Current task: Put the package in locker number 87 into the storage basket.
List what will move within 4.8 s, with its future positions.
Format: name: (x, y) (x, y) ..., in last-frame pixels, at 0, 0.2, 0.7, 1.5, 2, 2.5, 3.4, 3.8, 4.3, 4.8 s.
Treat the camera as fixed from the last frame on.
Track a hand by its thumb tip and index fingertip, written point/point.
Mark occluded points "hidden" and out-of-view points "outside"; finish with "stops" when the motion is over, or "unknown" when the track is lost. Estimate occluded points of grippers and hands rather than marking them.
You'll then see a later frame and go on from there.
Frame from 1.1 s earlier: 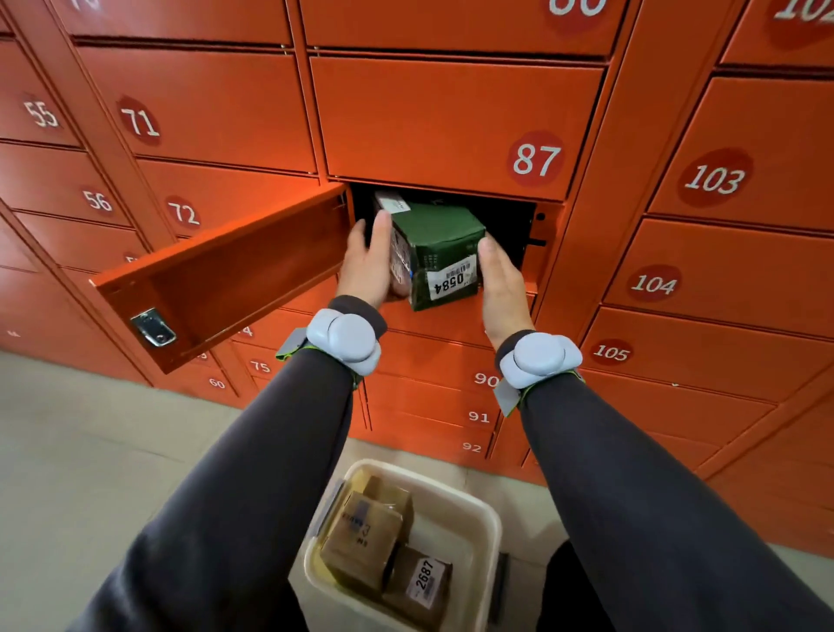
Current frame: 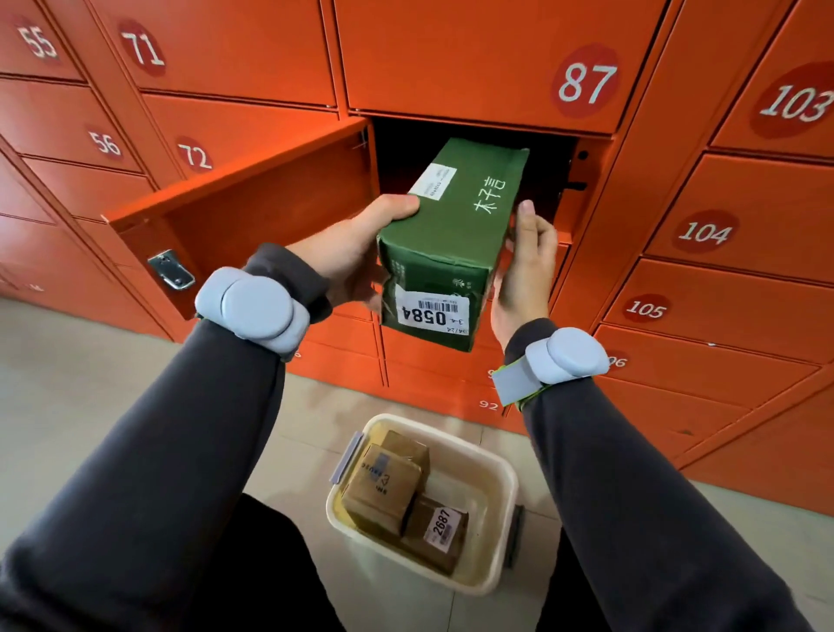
green package: (452, 241) (475, 253) (445, 346) (484, 441) (483, 444) (458, 444) (456, 475) (459, 480) stops
brown cardboard box with blue tape: (382, 487) (382, 487) (382, 487) (380, 465) (379, 471) (372, 469) (368, 467) (398, 487) (388, 486) (388, 486)
left hand: (417, 206)/(443, 238) (428, 234)/(457, 245) (397, 347)/(414, 348) (431, 473)/(435, 470) (439, 504)/(443, 486) (433, 514)/(446, 509) (426, 511)/(452, 508) (427, 469)/(436, 477) (349, 350)/(369, 352) (243, 277)/(309, 253)
right hand: (514, 209)/(509, 219) (519, 228)/(505, 231) (470, 305)/(479, 289) (486, 414)/(525, 384) (487, 431)/(515, 397) (460, 448)/(479, 404) (459, 462)/(468, 439) (458, 467)/(471, 450) (421, 394)/(410, 388) (398, 319)/(382, 313)

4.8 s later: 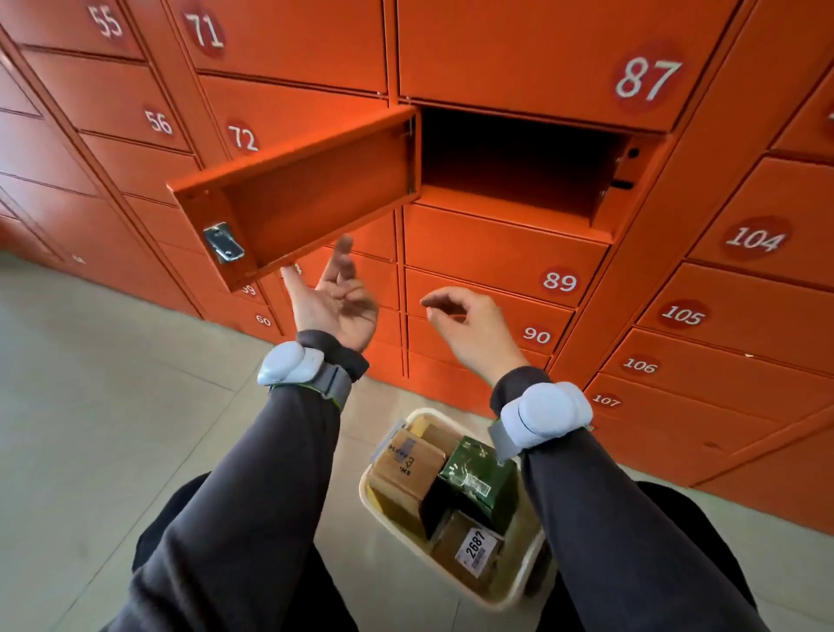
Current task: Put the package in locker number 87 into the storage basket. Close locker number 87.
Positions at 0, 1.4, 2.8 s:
orange locker door: (300, 193) (512, 177) (548, 214)
cream plastic storage basket: (453, 508) (453, 508) (453, 445)
left hand: (286, 260)/(352, 240) (431, 324)/(439, 324) (386, 435)/(372, 425)
right hand: (432, 310)/(417, 303) (607, 239)/(602, 239) (518, 483)/(527, 464)

